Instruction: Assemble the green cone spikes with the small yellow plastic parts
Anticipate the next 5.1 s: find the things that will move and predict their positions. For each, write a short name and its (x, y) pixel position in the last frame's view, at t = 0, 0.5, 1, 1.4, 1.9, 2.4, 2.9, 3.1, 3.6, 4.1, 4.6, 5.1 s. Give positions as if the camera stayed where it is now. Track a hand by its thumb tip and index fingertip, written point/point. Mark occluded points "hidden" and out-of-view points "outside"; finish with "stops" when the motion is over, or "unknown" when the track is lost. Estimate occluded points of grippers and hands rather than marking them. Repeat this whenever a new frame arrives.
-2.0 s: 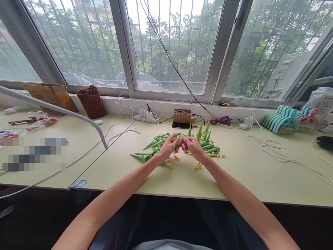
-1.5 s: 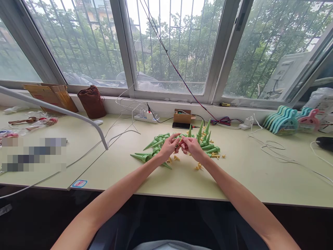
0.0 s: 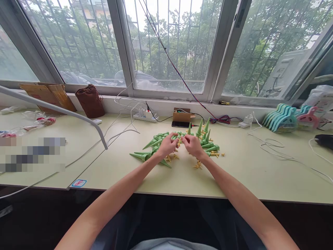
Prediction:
green plastic cone spike: (174, 140) (174, 142) (176, 146) (176, 151) stops
left hand: (180, 139)/(180, 136) (177, 143)/(178, 140) (178, 147)/(178, 144) (176, 141)/(178, 141) (173, 138)/(174, 141) (176, 153)/(173, 153) (168, 155)/(171, 155) (169, 155)/(170, 154) (168, 154)/(170, 153) (169, 152)/(171, 152) stops
right hand: (181, 137)/(185, 144) (181, 141)/(184, 147) (181, 142)/(184, 147) (181, 142)/(184, 148) (181, 142)/(182, 145) (181, 144)/(178, 143) stops

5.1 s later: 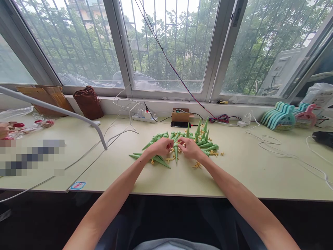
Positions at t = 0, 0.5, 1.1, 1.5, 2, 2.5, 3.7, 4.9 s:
green plastic cone spike: (176, 151) (176, 151) (176, 151) (176, 151) (176, 152) (175, 147) (173, 143) (173, 142)
left hand: (169, 151)/(172, 150) (175, 140)/(177, 137) (178, 141)/(181, 139) (178, 142)/(180, 139) (180, 148)/(179, 144) (177, 148)/(179, 144) (177, 141)/(178, 140) (178, 142)/(179, 139)

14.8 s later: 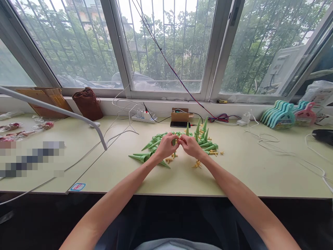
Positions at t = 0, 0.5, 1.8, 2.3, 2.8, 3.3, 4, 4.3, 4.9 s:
small yellow plastic part: hidden hidden (178, 141) (178, 141) (178, 141) (177, 139) (175, 137) (173, 135) (173, 133)
left hand: (179, 143)/(180, 142) (178, 143)/(179, 142) (179, 143)/(180, 142) (179, 143)/(180, 142) (180, 144)/(180, 143) (179, 144)/(180, 143) (175, 139)/(175, 137) (175, 138)/(173, 137) (175, 135)/(172, 135)

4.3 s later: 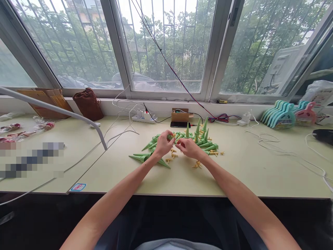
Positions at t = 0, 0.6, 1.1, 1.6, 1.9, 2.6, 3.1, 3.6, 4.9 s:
green plastic cone spike: (174, 140) (177, 140) (180, 138) (182, 136) (184, 137) (185, 136) stops
small yellow plastic part: (173, 135) (173, 133) (174, 133) (174, 135) (176, 138) (178, 140) (179, 140) (181, 141) hidden
left hand: (175, 138)/(173, 137) (176, 135)/(172, 135) (177, 136)/(174, 136) (180, 139)/(176, 137) (180, 142)/(178, 139) (180, 140)/(179, 143) (181, 141)/(179, 145) (182, 141)/(177, 148) (180, 144)/(179, 149)
right hand: (176, 145)/(179, 148) (179, 140)/(183, 147) (183, 133)/(183, 137) (186, 129)/(184, 133) (187, 129)/(185, 133) (182, 133)/(184, 137) (181, 135)/(187, 140) (183, 134)/(189, 140) (190, 133)/(194, 138)

